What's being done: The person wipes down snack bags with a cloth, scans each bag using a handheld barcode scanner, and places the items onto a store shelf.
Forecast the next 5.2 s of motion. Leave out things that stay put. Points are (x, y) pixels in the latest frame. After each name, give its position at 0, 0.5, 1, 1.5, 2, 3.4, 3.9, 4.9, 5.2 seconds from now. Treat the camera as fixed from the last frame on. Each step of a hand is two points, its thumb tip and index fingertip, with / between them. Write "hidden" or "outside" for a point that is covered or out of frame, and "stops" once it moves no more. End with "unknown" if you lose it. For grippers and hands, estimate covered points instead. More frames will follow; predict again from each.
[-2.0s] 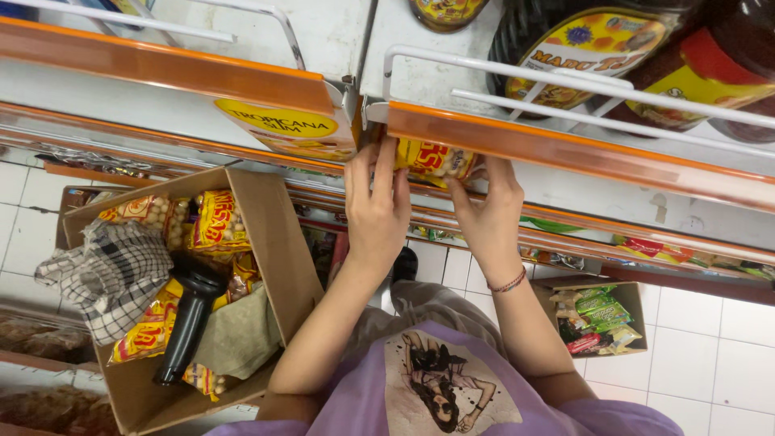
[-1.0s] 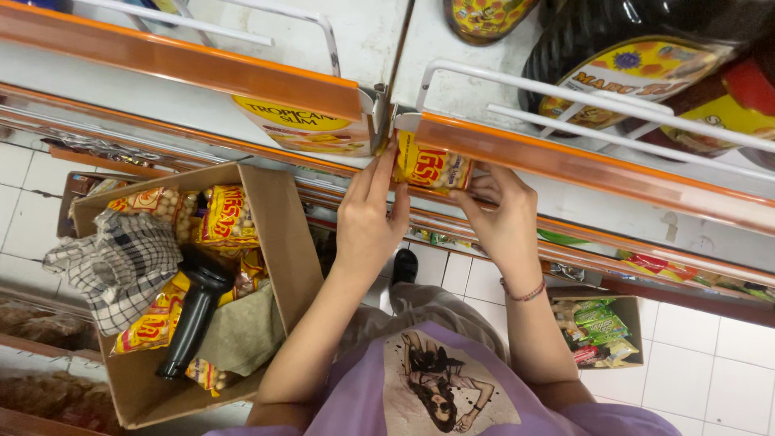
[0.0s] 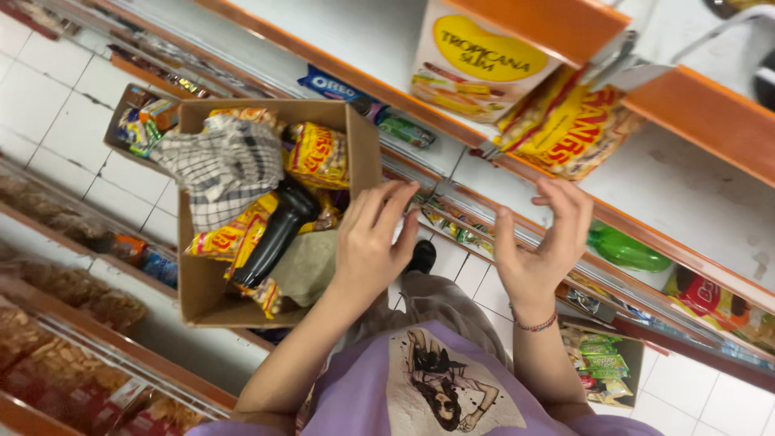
yellow Gangsar peanut bag: (232, 233) (232, 233) (261, 216) (219, 235) (256, 251) (354, 282) (401, 233) (447, 247) (445, 199)
olive green cloth: (308, 266) (308, 266) (308, 266) (308, 266) (308, 266) (330, 199) (441, 273) (422, 195) (441, 253)
black handheld barcode scanner: (279, 230) (279, 230) (294, 205) (312, 197) (288, 215) stops
left hand: (413, 212)/(413, 182) (236, 228)/(227, 213) (277, 235)/(259, 220) (216, 244)/(205, 213) (241, 252)/(260, 222) (317, 227)/(338, 215) (457, 311)/(465, 272) (422, 226)/(431, 187) (454, 278)/(475, 261)
right hand: (504, 205)/(540, 181) (285, 232)/(276, 205) (280, 233)/(276, 205) (298, 223)/(299, 187) (353, 231)/(342, 186) (412, 271)/(395, 232) (462, 234)/(442, 226) (471, 210)/(427, 201) (514, 174)/(456, 159)

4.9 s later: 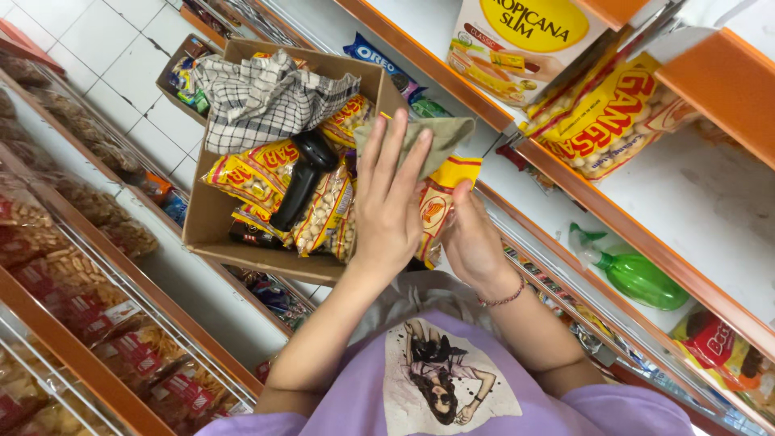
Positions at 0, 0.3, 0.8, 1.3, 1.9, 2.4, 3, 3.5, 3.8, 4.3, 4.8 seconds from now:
yellow Gangsar peanut bag: (436, 208) (441, 156) (436, 160) (425, 166) (420, 192) (414, 218) (418, 166) (415, 133) (405, 148) (393, 150) (381, 123)
olive green cloth: (418, 143) (429, 213) (350, 210) (359, 229) (354, 188) (325, 161) (371, 215) (286, 182) (242, 138) stops
black and white checkered cloth: (272, 99) (272, 99) (272, 99) (272, 99) (272, 99) (272, 99) (272, 99) (272, 99) (272, 99) (299, 63) (323, 136)
left hand: (414, 178)/(427, 133) (438, 242)/(460, 225) (345, 226)/(334, 193) (391, 252)/(402, 231) (427, 246)/(411, 189) (364, 191)/(361, 147) (418, 257)/(440, 235) (325, 221)/(337, 180) (310, 173)/(302, 130) (269, 113)/(259, 51) (329, 172)/(316, 141)
right hand: (465, 178)/(425, 167) (512, 142)/(459, 125) (523, 125)/(471, 99) (513, 154)/(439, 129) (446, 186)/(420, 169) (447, 190)/(413, 178) (465, 121)/(419, 108) (471, 94)/(433, 75) (458, 116)/(427, 99) (438, 132)/(416, 116) (413, 115)/(390, 109)

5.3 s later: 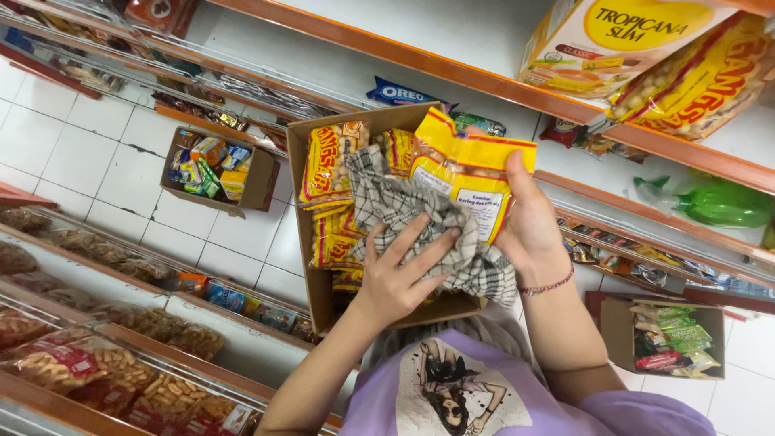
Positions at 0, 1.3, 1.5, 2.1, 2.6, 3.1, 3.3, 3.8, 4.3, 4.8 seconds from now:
yellow Gangsar peanut bag: (466, 188) (461, 178) (453, 176) (474, 178) (475, 176) (466, 175) (485, 164) (485, 166) (425, 174) (474, 161)
black and white checkered cloth: (430, 228) (423, 242) (425, 239) (412, 206) (416, 204) (396, 239) (363, 221) (323, 211) stops
left hand: (446, 273)/(443, 263) (434, 287)/(432, 272) (430, 289)/(436, 281) (437, 254)/(442, 234) (440, 258)/(433, 247) (404, 284)/(394, 286) (372, 259)/(366, 262) (411, 236)/(388, 205) (422, 238)/(386, 189) (390, 231)/(384, 227)
right hand: (517, 151)/(469, 134) (522, 154)/(478, 154) (500, 157)/(466, 150) (478, 180)/(434, 166) (488, 183)/(452, 171) (544, 140)/(499, 119) (572, 130)/(524, 105) (570, 149)/(533, 106) (489, 213)/(521, 127) (468, 205)/(467, 172)

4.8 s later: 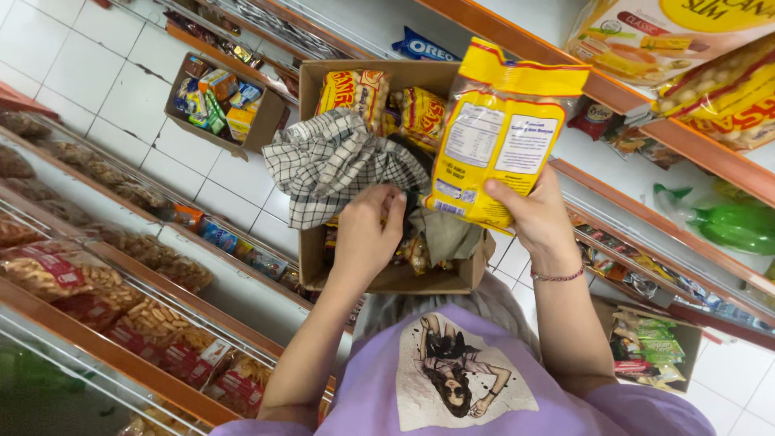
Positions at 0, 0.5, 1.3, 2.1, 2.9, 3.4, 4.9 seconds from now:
yellow Gangsar peanut bag: (503, 139) (526, 125) (517, 107) (557, 132) (644, 223) (720, 236) outside
black handheld barcode scanner: (412, 163) (407, 173) (438, 225) (424, 154) (437, 172) stops
left hand: (401, 197)/(394, 193) (417, 207)/(388, 194) (453, 267)/(434, 237) (426, 197)/(402, 155) (585, 250)/(598, 200) (675, 260)/(672, 186) outside
right hand: (487, 184)/(492, 150) (502, 167)/(513, 137) (513, 143)/(516, 119) (523, 166)/(562, 137) (576, 246)/(635, 226) (670, 284)/(734, 243) outside

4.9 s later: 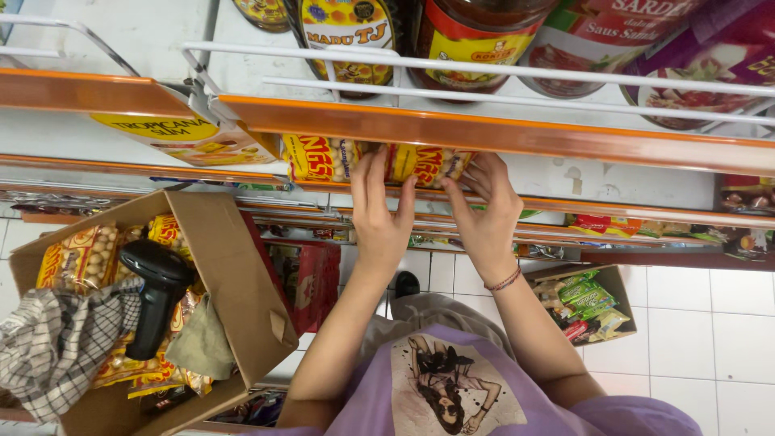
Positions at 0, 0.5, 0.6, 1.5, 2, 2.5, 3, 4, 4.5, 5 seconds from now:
yellow Gangsar peanut bag: (322, 157) (330, 161) (330, 160) (342, 136) stops
yellow Gangsar peanut bag: (430, 165) (425, 167) (425, 165) (436, 138) stops
yellow Gangsar peanut bag: (80, 258) (80, 258) (80, 258) (80, 258) (80, 258) (80, 258) (88, 256) (44, 304) (179, 304) (395, 305)
black and white checkered cloth: (67, 345) (67, 345) (67, 345) (67, 345) (67, 345) (67, 332) (94, 332) (92, 346) stops
left hand: (409, 179)/(382, 151) (376, 186)/(362, 158) (377, 187)/(362, 158) (373, 209)/(357, 184) (174, 280)/(150, 265) (81, 309)/(49, 296) (33, 324)/(15, 314) (13, 354)/outside (130, 354)/(25, 316) (377, 293)/(370, 294)
right hand: (446, 179)/(477, 147) (445, 174)/(471, 149) (446, 174)/(470, 147) (434, 191)/(457, 169) (249, 282)/(241, 266) (82, 287)/(62, 253) (74, 265)/(100, 211) (66, 373)/(61, 277) (239, 325)/(247, 279) (405, 317)/(398, 268)

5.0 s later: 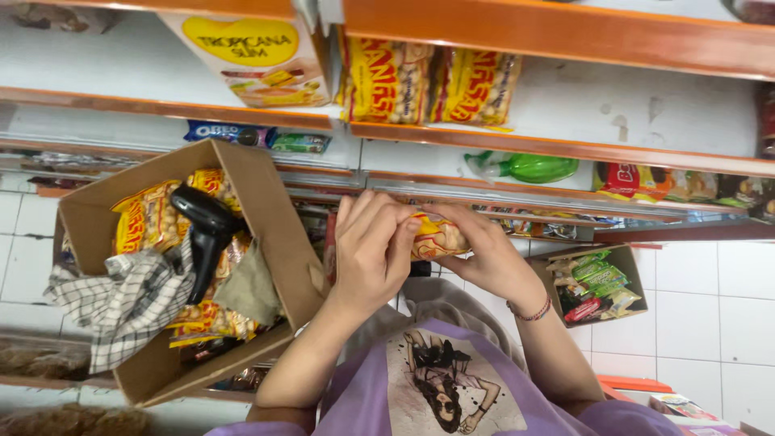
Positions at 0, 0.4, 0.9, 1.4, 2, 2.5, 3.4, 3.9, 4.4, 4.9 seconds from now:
yellow Gangsar peanut bag: (430, 236) (481, 180) (484, 110) (476, 102) (480, 100) (478, 91) (473, 93) (471, 73) hidden hidden
yellow Gangsar peanut bag: (148, 219) (148, 219) (148, 219) (148, 219) (148, 219) (148, 219) (148, 219) (148, 219) (148, 219) (161, 210)
left hand: (419, 215)/(412, 216) (463, 203)/(441, 151) (455, 149)/(421, 93) (450, 126)/(426, 79) (455, 125)/(434, 89) (450, 114)/(436, 81) (432, 137)/(426, 109) (313, 217)/(300, 200) (154, 249)/(147, 235) (147, 239)/(148, 238)
right hand: (434, 259)/(429, 207) (479, 222)/(504, 170) (487, 154)/(513, 85) (490, 118)/(507, 80) (491, 131)/(516, 83) (487, 119)/(511, 87) (482, 130)/(512, 88) (404, 163)/(416, 143) (212, 235)/(201, 223) (192, 239)/(182, 227)

